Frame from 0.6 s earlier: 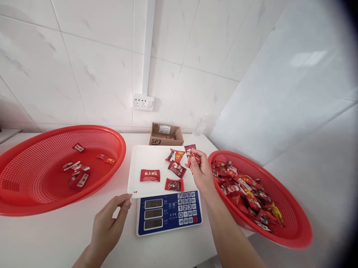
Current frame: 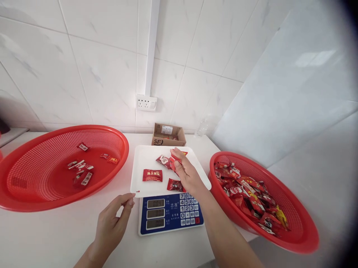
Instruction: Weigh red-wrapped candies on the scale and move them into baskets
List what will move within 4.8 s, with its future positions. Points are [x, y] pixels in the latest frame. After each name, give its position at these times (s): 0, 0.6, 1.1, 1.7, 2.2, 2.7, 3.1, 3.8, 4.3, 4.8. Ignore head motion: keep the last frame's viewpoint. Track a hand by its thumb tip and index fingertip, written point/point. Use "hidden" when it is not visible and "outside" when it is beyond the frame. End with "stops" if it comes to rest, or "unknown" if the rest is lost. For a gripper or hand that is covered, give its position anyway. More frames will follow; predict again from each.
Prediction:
red and yellow candy packet: [182, 153] [182, 153] [182, 153] [182, 153] [182, 153] [182, 153] [183, 154] [164, 155] [154, 233] [195, 264]
handful of red-wrapped candies: [172, 165] [172, 173] stops
left hand: [130, 201]/[133, 196] [131, 202]/[134, 197] [132, 201]/[134, 197] [132, 201]/[134, 197] [131, 199]/[132, 194] [153, 186]/[154, 179] [185, 159]/[181, 148] [164, 144]/[172, 145] [149, 242]/[152, 204] outside/[198, 255]
right hand: [175, 161]/[170, 150] [179, 168]/[175, 162] [183, 173]/[179, 170] [214, 183]/[210, 176] [217, 189]/[216, 179] [219, 191]/[213, 181] [222, 193]/[212, 183] [218, 193]/[213, 183] [217, 192]/[214, 183] outside/[187, 256]

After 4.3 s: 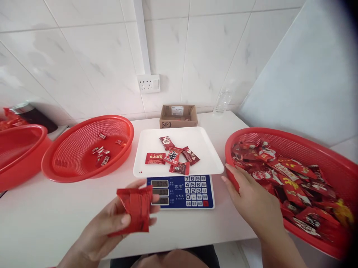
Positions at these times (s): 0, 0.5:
red and yellow candy packet: [135, 210] [181, 243]
left hand: [128, 217]/[142, 184] outside/[189, 236]
right hand: [227, 175]/[227, 165] [177, 259]/[175, 234]

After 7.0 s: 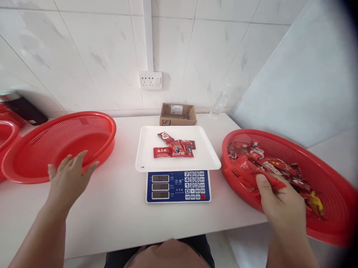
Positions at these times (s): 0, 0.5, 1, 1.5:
red and yellow candy packet: [252, 174] [245, 178] [242, 177] [241, 178]
red plastic basket: [60, 146] [92, 137] stops
left hand: [96, 161]/[87, 151] [122, 152]/[118, 143] [168, 151]/[165, 133] [198, 154]/[193, 141]
right hand: [258, 173]/[255, 175] [250, 175]/[246, 175] [247, 175]/[242, 173] [245, 176]/[239, 173]

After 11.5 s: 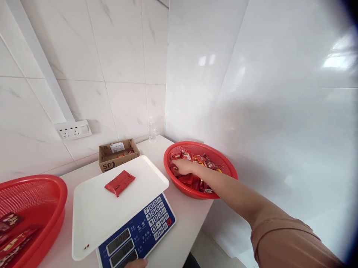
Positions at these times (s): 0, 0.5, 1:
small orange-red candy: hidden [175, 147] [134, 171]
right hand: [175, 175]/[171, 167] [171, 148]/[175, 154] [132, 174]/[131, 175]

